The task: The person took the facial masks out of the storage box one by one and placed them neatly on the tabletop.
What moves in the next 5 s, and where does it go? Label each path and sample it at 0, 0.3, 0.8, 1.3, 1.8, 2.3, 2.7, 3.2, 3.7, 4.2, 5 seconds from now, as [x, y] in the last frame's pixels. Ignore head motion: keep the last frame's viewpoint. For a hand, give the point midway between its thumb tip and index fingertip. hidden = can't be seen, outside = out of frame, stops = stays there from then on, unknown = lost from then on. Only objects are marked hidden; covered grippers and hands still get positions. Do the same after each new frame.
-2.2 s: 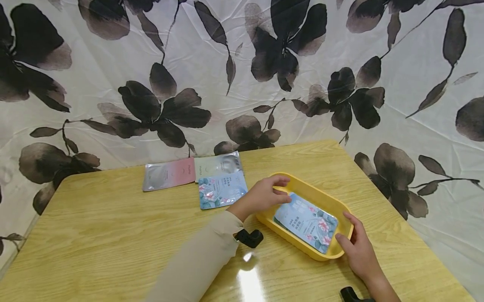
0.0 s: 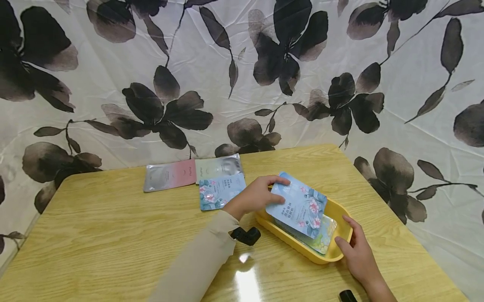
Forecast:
blue mask packet with pink flowers: [297, 204] [277, 190] [250, 180] [208, 179] [183, 189] [166, 196] [171, 198] stops
left hand: [281, 192] [260, 180] [231, 172] [189, 171] [165, 183] [148, 189] [153, 191] [154, 194] [155, 195] [154, 193] [172, 184]

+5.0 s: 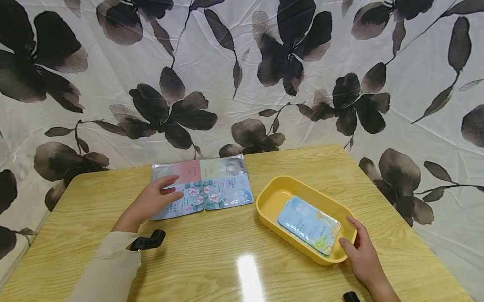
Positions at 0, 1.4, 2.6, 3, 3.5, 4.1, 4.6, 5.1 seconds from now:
blue mask packet with yellow flowers: [309, 225] [309, 225] [309, 225] [310, 226] [310, 223] [306, 216] [287, 196] [238, 185]
left hand: [176, 184] [283, 198] [290, 207] [291, 206] [294, 209] [289, 200] [264, 180] [215, 175]

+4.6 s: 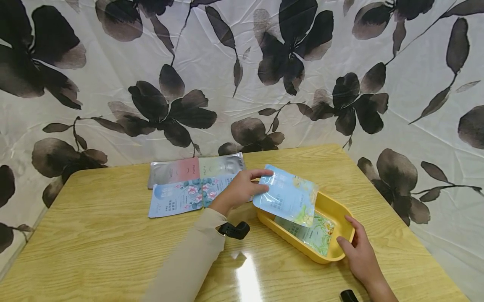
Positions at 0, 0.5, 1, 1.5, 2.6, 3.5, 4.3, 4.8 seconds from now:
blue mask packet with yellow flowers: [286, 195] [238, 184] [208, 190] [185, 201] [167, 229] stops
left hand: [264, 179] [214, 174] [185, 183] [163, 195] [146, 221] [143, 223] [139, 222] [155, 207]

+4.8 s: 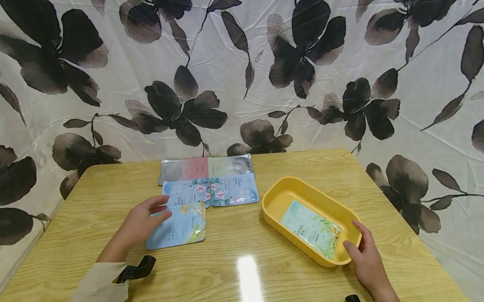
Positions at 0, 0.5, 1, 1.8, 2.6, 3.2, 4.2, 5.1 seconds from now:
green leafy mask packet: [311, 229] [311, 229] [311, 229] [311, 229] [312, 229] [313, 231] [312, 230] [306, 215]
left hand: [165, 203] [214, 182] [262, 184] [297, 200] [295, 209] [297, 212] [302, 215] [296, 203]

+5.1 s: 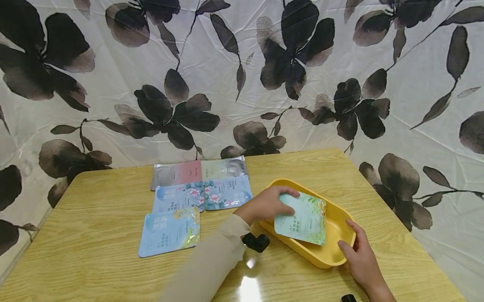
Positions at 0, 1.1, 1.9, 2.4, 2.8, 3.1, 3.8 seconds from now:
green leafy mask packet: [300, 216] [231, 205] [225, 219] [229, 220] stops
yellow plastic storage box: [306, 223] [307, 222] [308, 214] [307, 210] stops
left hand: [290, 205] [218, 193] [212, 208] [216, 211] [218, 211] [216, 211] [209, 207]
right hand: [334, 226] [335, 226] [336, 220] [333, 216] stops

